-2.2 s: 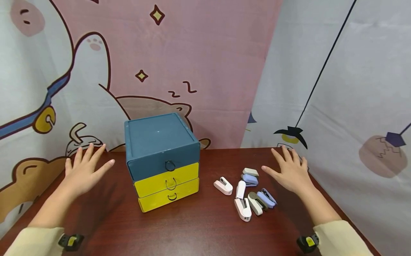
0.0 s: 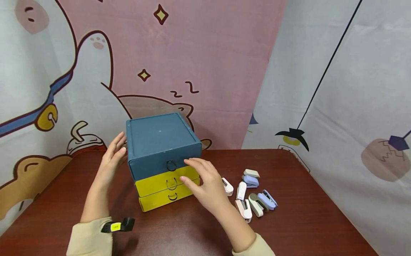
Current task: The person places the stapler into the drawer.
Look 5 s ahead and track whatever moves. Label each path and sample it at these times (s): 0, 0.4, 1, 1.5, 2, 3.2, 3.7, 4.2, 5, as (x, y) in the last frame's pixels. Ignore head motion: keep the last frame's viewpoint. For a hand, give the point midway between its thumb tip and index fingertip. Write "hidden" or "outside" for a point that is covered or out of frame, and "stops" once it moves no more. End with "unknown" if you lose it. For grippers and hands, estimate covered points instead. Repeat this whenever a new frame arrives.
teal plastic drawer: (166, 161) (166, 161) (166, 162) (169, 169) (172, 176) (177, 189) stops
right hand: (186, 170) (177, 172) (175, 175) (179, 185) (185, 198) (194, 220) (202, 209) (227, 183) (229, 173)

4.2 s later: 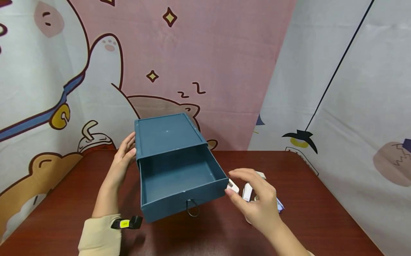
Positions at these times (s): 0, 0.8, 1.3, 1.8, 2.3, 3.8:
pink and white stapler: (233, 187) (233, 187) (233, 187) (233, 187) (233, 187) (234, 179)
right hand: (233, 183) (235, 173) (234, 179) (233, 181) (233, 184) (235, 178)

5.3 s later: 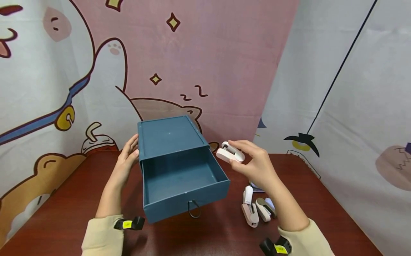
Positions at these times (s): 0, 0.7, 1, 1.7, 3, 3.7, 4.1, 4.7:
pink and white stapler: (231, 153) (207, 160) (201, 168) (207, 183) stops
right hand: (234, 152) (210, 160) (205, 166) (206, 170) (239, 164) (253, 168) (257, 172) (261, 181)

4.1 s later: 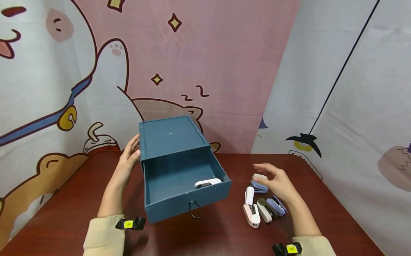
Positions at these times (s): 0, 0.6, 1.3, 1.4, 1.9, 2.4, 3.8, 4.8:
lavender blue stapler: (259, 187) (259, 187) (259, 185) (259, 185) (257, 181) (254, 169) (203, 155) (204, 172)
right hand: (258, 172) (262, 181) (264, 186) (264, 186) (263, 179) (261, 168) (209, 154) (209, 156)

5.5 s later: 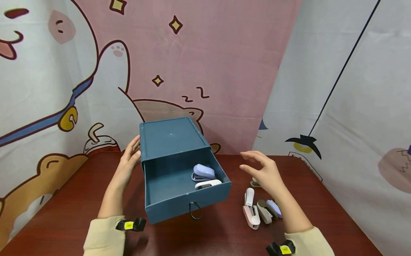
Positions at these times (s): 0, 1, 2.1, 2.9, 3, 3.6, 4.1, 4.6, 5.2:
cream and olive stapler: (256, 183) (256, 183) (259, 182) (259, 177) (258, 177) (252, 169) (244, 160) (225, 160) (193, 166)
right hand: (245, 160) (262, 174) (262, 181) (262, 176) (262, 175) (255, 167) (248, 159) (229, 158) (194, 165)

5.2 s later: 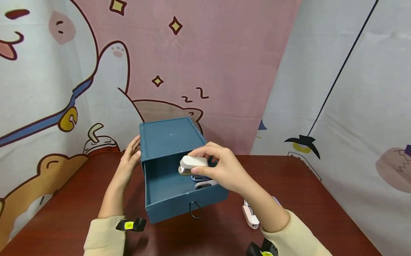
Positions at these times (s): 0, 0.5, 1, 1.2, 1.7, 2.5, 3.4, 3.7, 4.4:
teal plastic drawer: (185, 192) (185, 192) (185, 192) (185, 192) (185, 192) (185, 195) (180, 179) (178, 168) (176, 164)
cream and olive stapler: (193, 165) (185, 175) (178, 190) (178, 190) (178, 190) (178, 190) (178, 190) (178, 190) hidden
right hand: (194, 165) (186, 175) (185, 179) (186, 177) (198, 185) (200, 220) (190, 193) (187, 179) (185, 173)

